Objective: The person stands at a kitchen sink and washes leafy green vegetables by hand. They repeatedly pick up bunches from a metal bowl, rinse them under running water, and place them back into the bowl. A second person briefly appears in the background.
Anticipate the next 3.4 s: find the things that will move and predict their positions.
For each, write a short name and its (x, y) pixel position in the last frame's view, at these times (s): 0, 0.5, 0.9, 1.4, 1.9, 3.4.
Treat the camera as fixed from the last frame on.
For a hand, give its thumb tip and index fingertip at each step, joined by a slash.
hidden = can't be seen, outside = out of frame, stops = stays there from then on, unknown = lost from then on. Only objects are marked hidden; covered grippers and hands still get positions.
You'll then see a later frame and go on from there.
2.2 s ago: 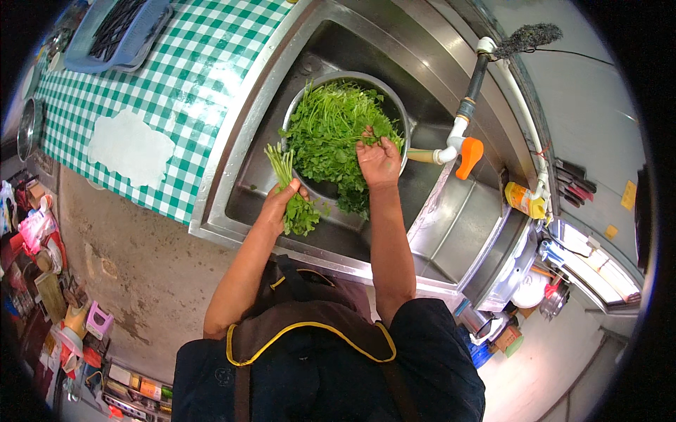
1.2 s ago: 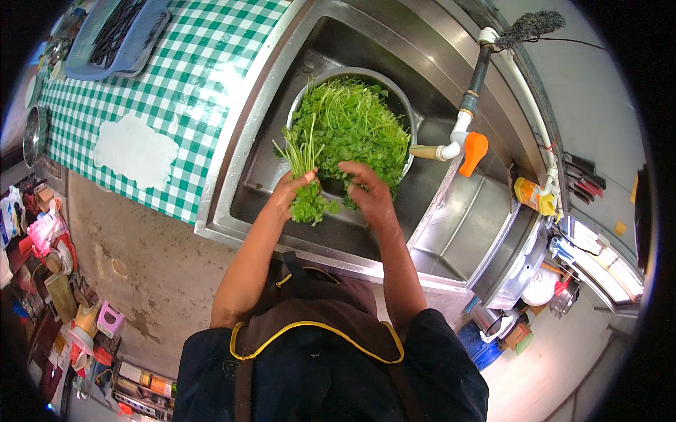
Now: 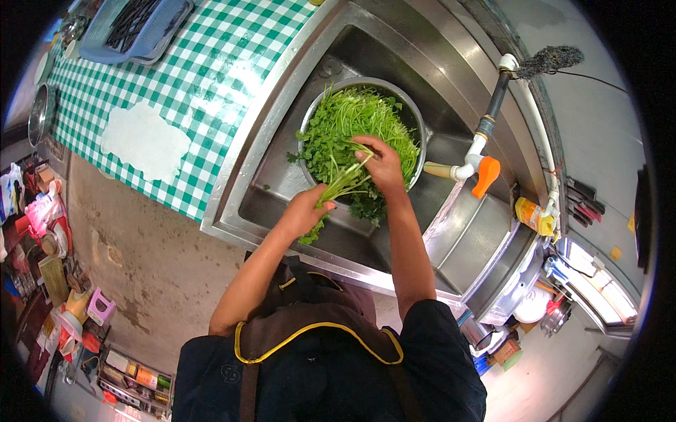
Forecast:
small bunch of cilantro: (324, 198) (339, 194) (312, 192) (312, 192) (314, 192) (299, 210)
left hand: (334, 205)/(328, 191) (337, 201)/(335, 189) (323, 188)/(323, 183) (321, 182)/(323, 181) (324, 184)/(325, 185) (311, 204)/(312, 204)
right hand: (357, 154)/(355, 142) (386, 168)/(387, 156) (365, 161)/(358, 162) (367, 158)/(357, 160) (363, 163)/(354, 160) (374, 141)/(374, 140)

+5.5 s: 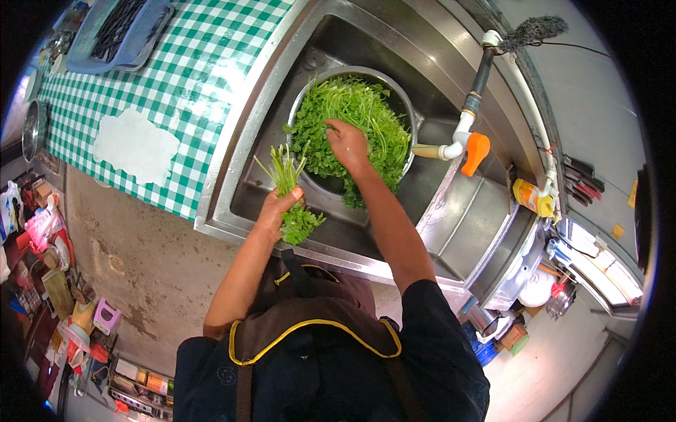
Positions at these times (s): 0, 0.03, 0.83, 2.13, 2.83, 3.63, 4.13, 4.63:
small bunch of cilantro: (290, 198) (292, 199) (285, 198) (289, 195) (304, 177) (279, 198) (281, 199) (287, 193)
left hand: (302, 188)/(299, 190) (301, 189)/(299, 191) (294, 191)/(293, 191) (297, 186)/(297, 187) (302, 164)/(313, 165) (286, 192)/(286, 186) (290, 193)/(288, 187) (297, 186)/(296, 182)
right hand: (329, 132)/(327, 122) (329, 132)/(326, 121) (330, 143)/(323, 132) (365, 122)/(366, 118) (362, 154)/(360, 145) (343, 144)/(343, 135) (328, 133)/(334, 129) (366, 132)/(364, 132)

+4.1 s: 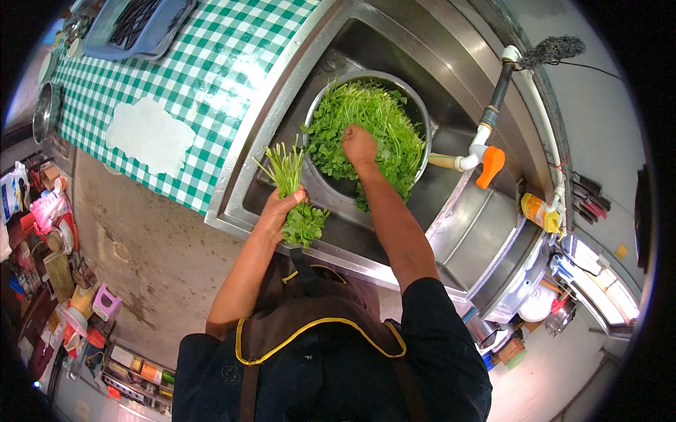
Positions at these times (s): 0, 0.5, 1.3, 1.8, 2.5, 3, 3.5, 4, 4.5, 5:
small bunch of cilantro: (294, 198) (300, 193) (315, 189) (302, 197) (305, 192) (307, 190) (308, 191) (311, 187) (308, 196) (303, 200)
left hand: (303, 194)/(301, 187) (310, 187)/(309, 182) (322, 181)/(321, 179) (313, 189)/(311, 186) (316, 188)/(317, 181) (317, 187)/(317, 180) (318, 186)/(317, 179) (320, 181)/(321, 175) (315, 192)/(314, 183) (312, 196)/(311, 187)
right hand: (342, 136)/(348, 132) (380, 137)/(378, 137) (338, 207)/(337, 204) (350, 134)/(359, 131) (380, 136)/(378, 136) (368, 149)/(369, 148) (383, 146)/(381, 142) (376, 166)/(373, 165) (330, 199)/(331, 198) (355, 152)/(354, 139)

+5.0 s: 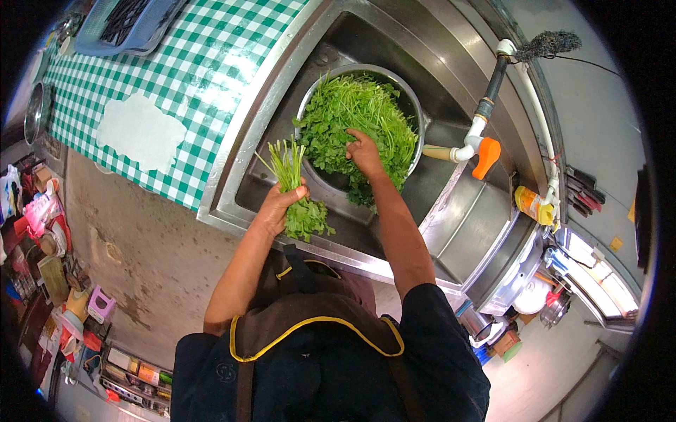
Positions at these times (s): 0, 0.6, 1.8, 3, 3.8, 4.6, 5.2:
small bunch of cilantro: (296, 194) (297, 195) (303, 189) (309, 189) (290, 194) stops
left hand: (305, 190)/(303, 181) (306, 188)/(306, 181) (311, 183)/(310, 176) (319, 181)/(321, 174) (298, 189)/(299, 178) (299, 189)/(300, 182) (300, 191)/(301, 184)
right hand: (347, 146)/(347, 133) (330, 159)/(339, 151) (356, 168)/(356, 157) (332, 217)/(326, 214) (356, 137)/(363, 124) (351, 132)/(350, 118) (335, 133)/(335, 129)

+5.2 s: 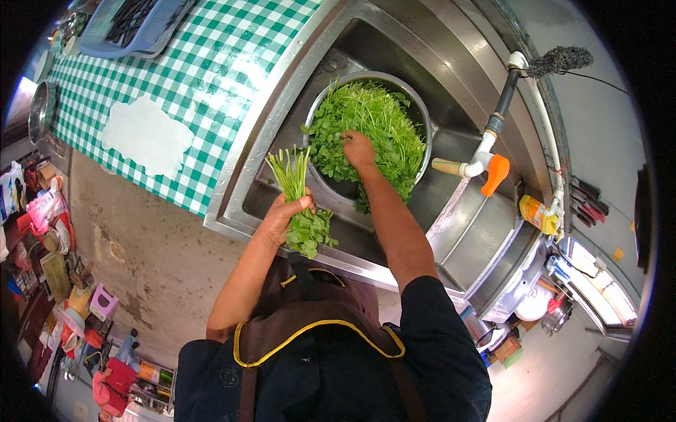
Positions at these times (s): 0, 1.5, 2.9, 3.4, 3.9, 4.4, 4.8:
small bunch of cilantro: (299, 206) (303, 204) (305, 208) (305, 207) (302, 207) (300, 198) (328, 203)
left hand: (308, 200)/(309, 192) (313, 198)/(314, 191) (313, 203)/(315, 197) (315, 203)/(316, 197) (312, 203)/(314, 197) (310, 195)/(313, 187) (345, 219)/(347, 201)
right hand: (343, 140)/(343, 136) (363, 140)/(355, 144) (345, 130)/(346, 116) (335, 114)/(333, 106) (350, 110)/(350, 97) (351, 172)/(352, 161) (330, 175)/(341, 151)

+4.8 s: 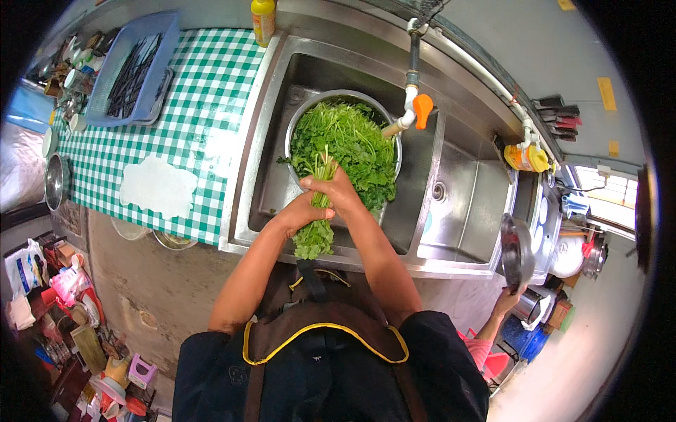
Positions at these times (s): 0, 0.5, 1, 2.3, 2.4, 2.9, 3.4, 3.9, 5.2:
small bunch of cilantro: (318, 206) (330, 212) (283, 213) (116, 226) (113, 223) (121, 220) hidden hidden hidden
left hand: (333, 212)/(333, 199) (342, 217)/(340, 203) (288, 213)/(287, 197) (101, 220)/(108, 225) (99, 216)/(108, 223) (160, 230)/(171, 231) (207, 256)/(214, 251) (323, 214)/(317, 203) (328, 170)/(323, 158)
right hand: (310, 179)/(316, 161) (326, 176)/(322, 162) (328, 189)/(314, 185) (270, 240)/(277, 226) (271, 238)/(277, 225) (260, 244)/(268, 229) (267, 244)/(267, 223) (360, 177)/(366, 161) (351, 156)/(355, 148)

